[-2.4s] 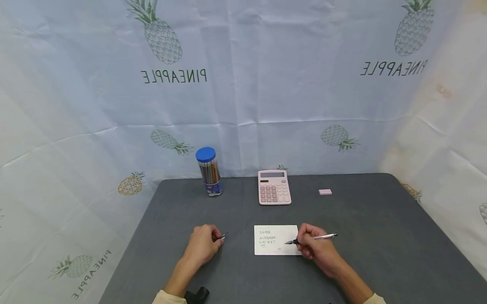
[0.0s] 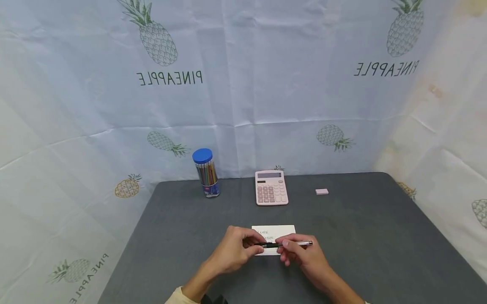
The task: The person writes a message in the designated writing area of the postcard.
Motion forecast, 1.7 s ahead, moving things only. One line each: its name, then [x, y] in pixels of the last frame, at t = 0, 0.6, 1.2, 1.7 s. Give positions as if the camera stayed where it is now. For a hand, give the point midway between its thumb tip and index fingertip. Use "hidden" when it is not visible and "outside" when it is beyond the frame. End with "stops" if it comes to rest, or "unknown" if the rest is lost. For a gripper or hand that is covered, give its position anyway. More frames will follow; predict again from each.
black pen cap: [265, 245] [271, 222] [281, 220] hidden
left hand: [265, 251] [272, 222] [281, 219] unknown

